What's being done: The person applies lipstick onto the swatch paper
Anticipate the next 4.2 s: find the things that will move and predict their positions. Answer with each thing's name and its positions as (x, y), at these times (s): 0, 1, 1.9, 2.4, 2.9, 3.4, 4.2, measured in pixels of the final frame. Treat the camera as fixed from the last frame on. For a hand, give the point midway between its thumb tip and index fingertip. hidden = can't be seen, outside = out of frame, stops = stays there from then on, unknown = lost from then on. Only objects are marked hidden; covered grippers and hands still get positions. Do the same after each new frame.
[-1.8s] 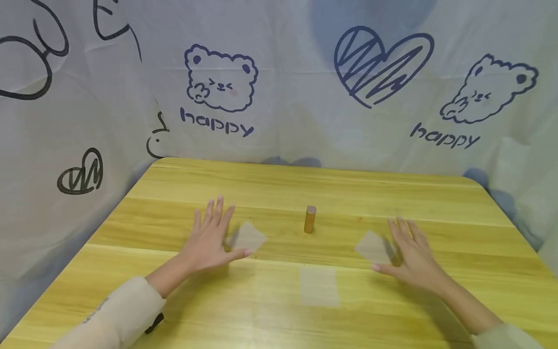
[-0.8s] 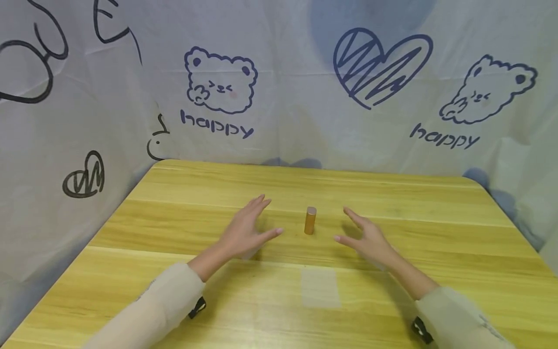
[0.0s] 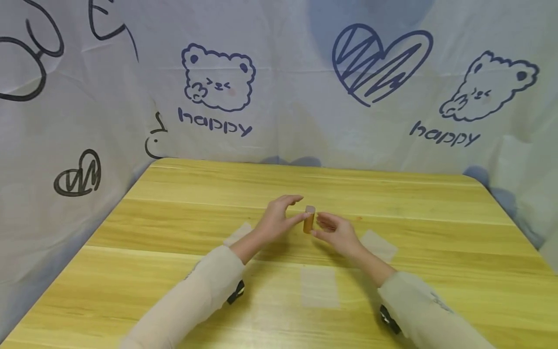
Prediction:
rose-gold lipstick tube with red tip: (308, 227) (308, 225) (310, 229) (313, 236) (319, 241) stops
rose-gold lipstick cap: (310, 212) (311, 211) (304, 218) (299, 232) (298, 241) (300, 243) (293, 241)
left hand: (303, 203) (310, 207) (300, 212) (296, 229) (301, 242) (301, 246) (294, 240)
right hand: (312, 219) (305, 224) (307, 228) (313, 236) (312, 241) (310, 245) (319, 242)

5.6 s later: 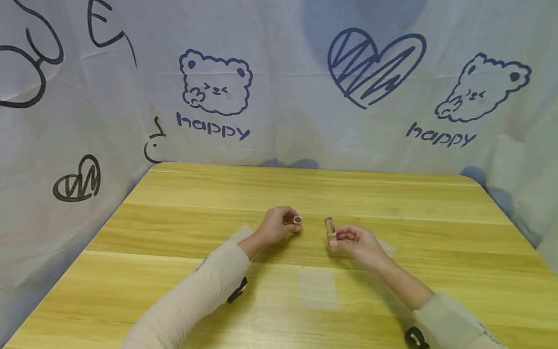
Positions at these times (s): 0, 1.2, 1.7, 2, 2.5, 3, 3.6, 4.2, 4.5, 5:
rose-gold lipstick tube with red tip: (331, 233) (323, 234) (311, 233) (306, 238) (304, 240) stops
right hand: (327, 235) (320, 236) (310, 235) (304, 235) (301, 239) (301, 244) stops

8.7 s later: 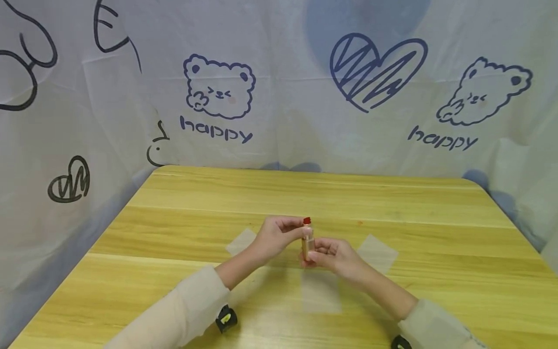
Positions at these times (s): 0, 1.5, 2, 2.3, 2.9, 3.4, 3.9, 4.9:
rose-gold lipstick tube with red tip: (308, 241) (310, 223) (314, 220) (315, 223) (309, 225) (299, 228) (278, 229) (256, 232)
left hand: (308, 226) (302, 217) (270, 221) (251, 229) (242, 242) (237, 246) stops
right hand: (301, 248) (305, 235) (313, 231) (315, 233) (310, 235) (301, 237) (281, 234) (256, 228)

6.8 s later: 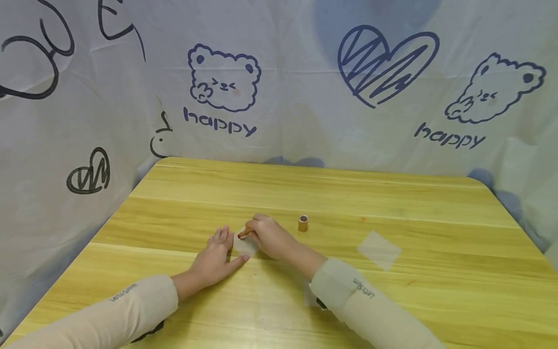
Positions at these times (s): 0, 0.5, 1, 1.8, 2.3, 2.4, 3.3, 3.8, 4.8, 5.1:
rose-gold lipstick tube with red tip: (247, 233) (250, 234) (254, 235) (263, 235) (269, 237) (270, 237) (278, 230) (288, 230) (311, 239) (316, 245)
right hand: (246, 231) (251, 232) (253, 233) (261, 235) (267, 236) (268, 236) (276, 228) (285, 227) (310, 235) (315, 240)

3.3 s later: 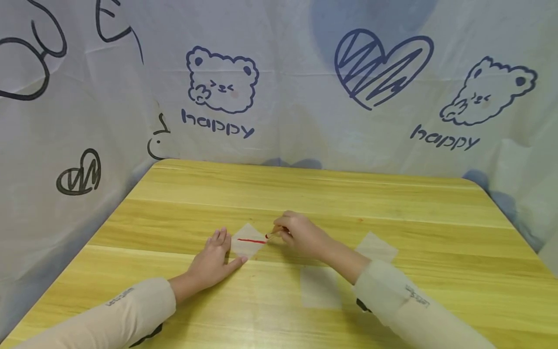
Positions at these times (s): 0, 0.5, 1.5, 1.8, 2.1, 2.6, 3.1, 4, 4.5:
rose-gold lipstick tube with red tip: (276, 231) (286, 231) (309, 240) (314, 246) (321, 253) (328, 258) (332, 265) (330, 274) (325, 275)
left hand: (237, 243) (238, 242) (239, 237) (249, 233) (263, 238) (294, 260) (305, 271) unknown
right hand: (274, 229) (283, 228) (308, 235) (313, 240) (319, 247) (327, 253) (331, 259) (326, 269) (320, 271)

